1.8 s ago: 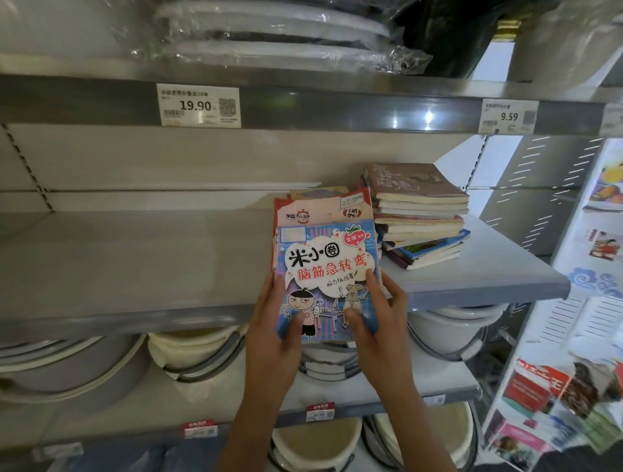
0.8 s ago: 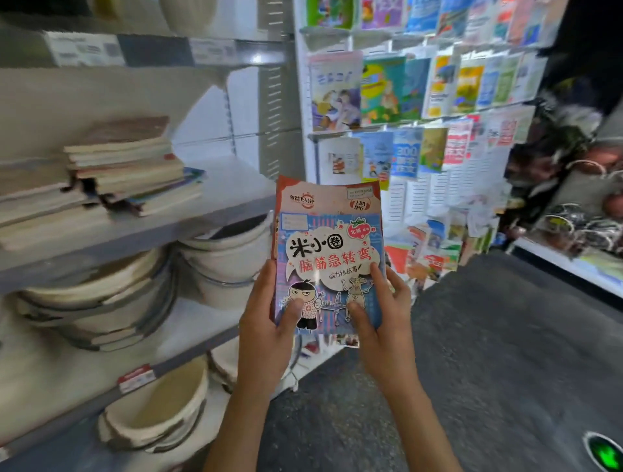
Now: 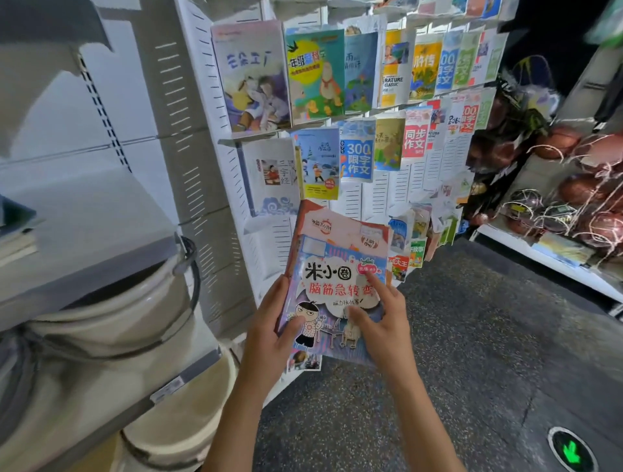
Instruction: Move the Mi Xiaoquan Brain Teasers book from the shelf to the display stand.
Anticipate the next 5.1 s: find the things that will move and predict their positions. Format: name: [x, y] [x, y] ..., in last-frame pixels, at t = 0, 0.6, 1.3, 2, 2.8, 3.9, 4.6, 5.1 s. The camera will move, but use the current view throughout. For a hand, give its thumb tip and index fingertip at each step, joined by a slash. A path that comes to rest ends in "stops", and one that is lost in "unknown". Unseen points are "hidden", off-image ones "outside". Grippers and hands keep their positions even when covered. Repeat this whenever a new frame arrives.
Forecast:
Mi Xiaoquan Brain Teasers book bundle: [336, 284] [320, 266] [309, 269] [290, 260] [289, 257] [285, 254] stops
left hand: [299, 315]/[285, 275] [312, 280]/[289, 255] [315, 281]/[290, 266] [288, 271]/[270, 252] [283, 265]/[269, 258] [283, 240]/[278, 237] [292, 235]/[287, 235] [318, 229]/[289, 227]
right hand: [348, 304]/[366, 269] [335, 276]/[341, 243] [327, 269]/[329, 245] [302, 262]/[303, 241] [302, 263]/[300, 245] [303, 243]/[305, 229] [304, 246]/[298, 230] [325, 222]/[323, 208]

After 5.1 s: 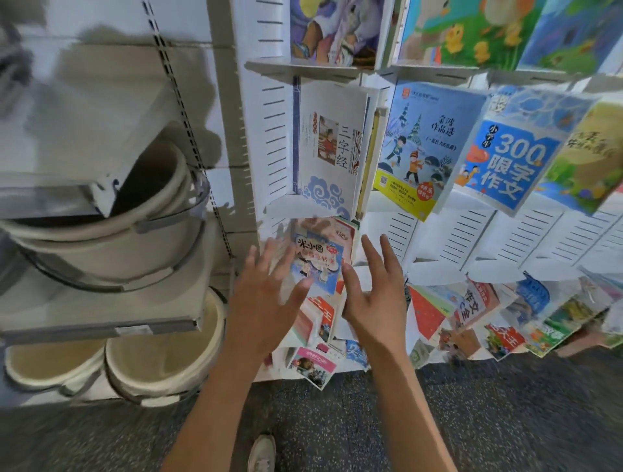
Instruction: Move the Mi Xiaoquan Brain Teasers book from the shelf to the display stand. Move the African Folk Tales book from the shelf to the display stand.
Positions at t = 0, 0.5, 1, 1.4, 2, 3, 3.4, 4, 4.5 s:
left hand: [308, 274]/[291, 240] [102, 354]/[92, 265] unknown
right hand: [348, 262]/[363, 234] [190, 319]/[233, 242] unknown

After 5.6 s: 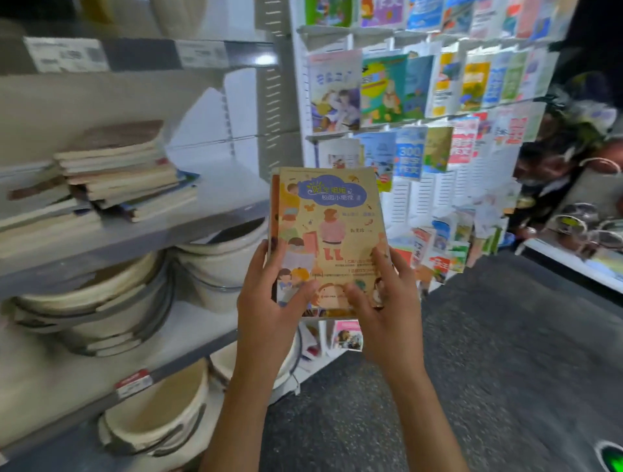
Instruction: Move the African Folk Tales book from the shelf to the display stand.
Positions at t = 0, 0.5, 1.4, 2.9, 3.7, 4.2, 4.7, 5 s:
yellow-covered children's book bundle: [328, 243] [452, 242] [453, 211] [382, 228] [377, 229] [373, 228] stops
left hand: [318, 281]/[287, 237] [445, 265]/[425, 228] [455, 213]/[440, 200] [389, 235]/[375, 220] [385, 221]/[372, 226] [377, 216]/[371, 217] [374, 213]/[372, 207] [371, 217]/[368, 214]
right hand: [346, 283]/[373, 241] [467, 275]/[498, 245] [465, 220]/[472, 202] [399, 231]/[395, 218] [393, 234]/[391, 218] [390, 229]/[385, 213] [386, 219]/[391, 200] [385, 223]/[391, 203]

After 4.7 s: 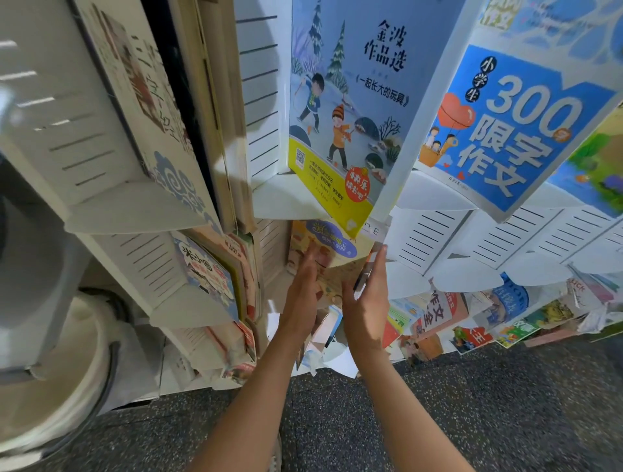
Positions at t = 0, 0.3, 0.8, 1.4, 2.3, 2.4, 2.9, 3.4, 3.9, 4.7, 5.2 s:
yellow-covered children's book bundle: [333, 255] [331, 254] [331, 253] [320, 262] stops
left hand: [315, 255]/[320, 237] [310, 255]/[317, 239] [331, 280]/[337, 257] unknown
right hand: [349, 275]/[377, 242] [350, 277]/[380, 242] [362, 293]/[382, 257] unknown

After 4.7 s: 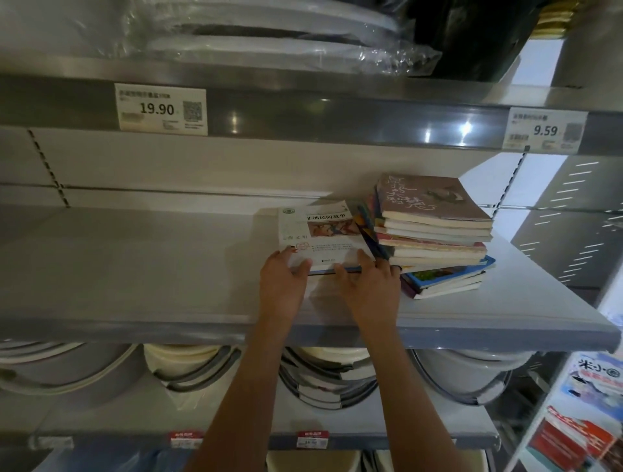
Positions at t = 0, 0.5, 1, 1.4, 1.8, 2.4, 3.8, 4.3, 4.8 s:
white African Folk Tales book bundle: [321, 236] [310, 252] [309, 263] [305, 269] [329, 278] [542, 394] outside outside outside
left hand: [307, 259]/[292, 247] [291, 271]/[272, 252] [293, 285]/[277, 264] [288, 307]/[262, 272] [302, 340]/[276, 291] outside/[471, 434] outside outside outside
right hand: [337, 264]/[362, 252] [332, 272]/[346, 259] [329, 288]/[349, 268] [331, 306]/[355, 283] [354, 336]/[391, 296] outside outside outside outside

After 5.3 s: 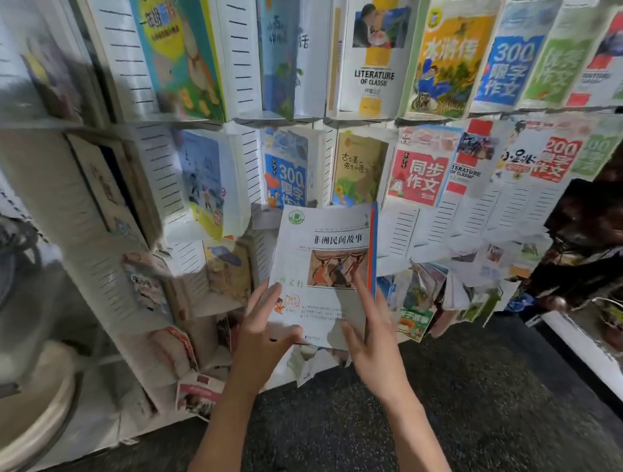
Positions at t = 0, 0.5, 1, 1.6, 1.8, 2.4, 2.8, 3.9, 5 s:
white African Folk Tales book bundle: [323, 275] [316, 272] [308, 272] [302, 261] [303, 260] [303, 260] [300, 260] [304, 255] [313, 246]
left hand: [307, 329]/[283, 285] [305, 318]/[287, 280] [301, 310]/[284, 279] [297, 286]/[277, 262] [295, 283]/[280, 257] [286, 277]/[279, 250] [294, 277]/[285, 266] [293, 252]/[288, 243] [321, 255]/[307, 246]
right hand: [343, 320]/[351, 271] [332, 304]/[347, 263] [324, 295]/[333, 268] [314, 286]/[316, 263] [316, 285]/[318, 262] [311, 284]/[315, 262] [308, 288]/[312, 265] [314, 269]/[326, 249] [336, 254]/[339, 238]

